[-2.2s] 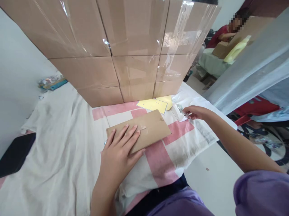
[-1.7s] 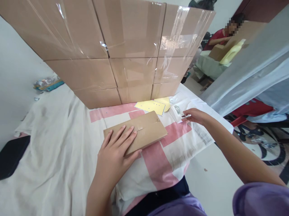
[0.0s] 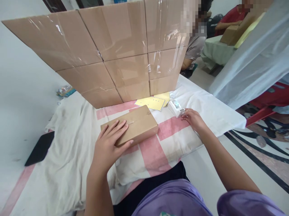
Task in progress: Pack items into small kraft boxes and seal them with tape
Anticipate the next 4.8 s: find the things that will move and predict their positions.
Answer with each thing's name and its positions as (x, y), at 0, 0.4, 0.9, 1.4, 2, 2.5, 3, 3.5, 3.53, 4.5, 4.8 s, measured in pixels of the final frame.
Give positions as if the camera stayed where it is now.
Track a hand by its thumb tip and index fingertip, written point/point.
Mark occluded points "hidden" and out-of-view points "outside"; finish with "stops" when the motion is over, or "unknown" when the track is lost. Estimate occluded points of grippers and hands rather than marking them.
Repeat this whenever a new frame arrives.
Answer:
right hand: (183, 113)/(184, 112) (187, 114)/(188, 117) (181, 110)/(181, 115) (179, 111)/(180, 116) (181, 111)/(181, 116) (182, 110)/(182, 116) stops

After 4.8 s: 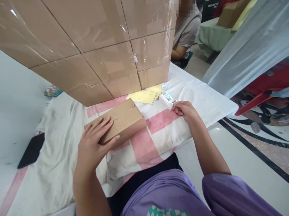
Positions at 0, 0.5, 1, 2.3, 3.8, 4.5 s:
closed kraft box: (116, 124) (117, 124) (116, 124) (116, 124) (113, 118) (110, 118)
strip of clear tape: hidden hidden hidden hidden (149, 98) (101, 98)
left hand: (118, 135)/(114, 121) (118, 135)/(114, 121) (118, 135)/(114, 121) (118, 135)/(113, 122) (119, 130)/(117, 116) (115, 124)/(117, 119)
right hand: (173, 106)/(174, 107) (173, 106)/(174, 109) (173, 106)/(174, 108) (176, 106)/(176, 107) (150, 102)/(158, 89) (109, 106)/(117, 96)

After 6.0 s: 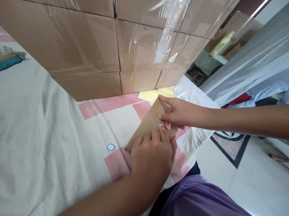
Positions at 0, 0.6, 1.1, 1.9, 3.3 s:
closed kraft box: (151, 128) (152, 126) (154, 123) (160, 128) (160, 108)
small blue-edged white label: (111, 147) (111, 147) (111, 147) hidden (147, 154)
strip of clear tape: (162, 108) (164, 111) (166, 119) (165, 126) (155, 103)
left hand: (171, 136)/(161, 126) (172, 138)/(161, 128) (173, 138)/(162, 126) (165, 157)/(180, 139) (145, 155)/(148, 157)
right hand: (159, 120)/(160, 96) (161, 122)/(164, 98) (178, 124)/(172, 110) (176, 136)/(171, 106) (182, 134)/(182, 132)

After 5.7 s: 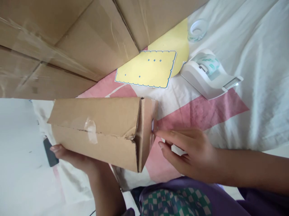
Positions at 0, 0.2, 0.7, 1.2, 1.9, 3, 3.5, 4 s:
closed kraft box: (103, 132) (104, 130) (102, 122) (106, 118) (115, 118) (116, 118) (266, 203) outside
small blue-edged white label: (153, 125) (153, 124) (152, 119) hidden hidden hidden hidden hidden
strip of clear tape: (91, 131) (92, 130) (95, 123) (106, 110) hidden hidden hidden hidden
left hand: (56, 143)/(73, 120) (55, 144)/(62, 125) (60, 141)/(77, 121) unknown
right hand: (163, 142)/(152, 136) (163, 142)/(153, 135) (161, 137)/(149, 116) (157, 142)/(148, 106) (160, 150)/(156, 110) (160, 99)/(147, 101) unknown

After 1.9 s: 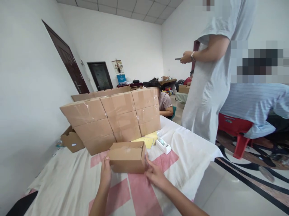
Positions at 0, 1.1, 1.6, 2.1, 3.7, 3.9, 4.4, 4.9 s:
closed kraft box: (127, 157) (128, 155) (161, 151) (187, 135) hidden hidden hidden hidden
open kraft box with scalloped flaps: (72, 140) (72, 140) (72, 140) (72, 140) (69, 138) (67, 138) (68, 138) (61, 142)
left hand: (107, 156)/(111, 154) (109, 152)/(112, 153) (137, 137)/(140, 138) (175, 123)/(173, 125) (71, 145)/(60, 147) (67, 146)/(62, 146) (66, 145)/(60, 146) (54, 150)/(52, 150)
right hand: (146, 175)/(146, 156) (147, 142)/(143, 146) (189, 146)/(181, 150) (207, 136)/(202, 139) (71, 146)/(75, 139) (70, 146)/(76, 139) (76, 133)/(81, 129) (70, 137)/(73, 134)

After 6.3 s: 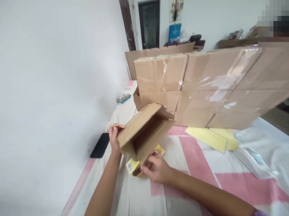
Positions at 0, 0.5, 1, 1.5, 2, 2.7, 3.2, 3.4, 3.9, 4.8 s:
open kraft box with scalloped flaps: (128, 109) (156, 128) (156, 129) (160, 133) (200, 155) (210, 161) (208, 164) (202, 167) (197, 165) (209, 176)
yellow snack box: (142, 162) (154, 172) (161, 173) (162, 175) (209, 205) (221, 155) (218, 174) (205, 172) (203, 164) (204, 165)
right hand: (139, 167)/(139, 168) (173, 153)/(173, 146) (167, 135)/(171, 116) (169, 127)/(166, 124) (214, 163)/(212, 163) (223, 179)/(221, 179) (223, 184)/(225, 186) (217, 188)/(220, 193) (213, 189)/(219, 195) (230, 199)/(235, 207)

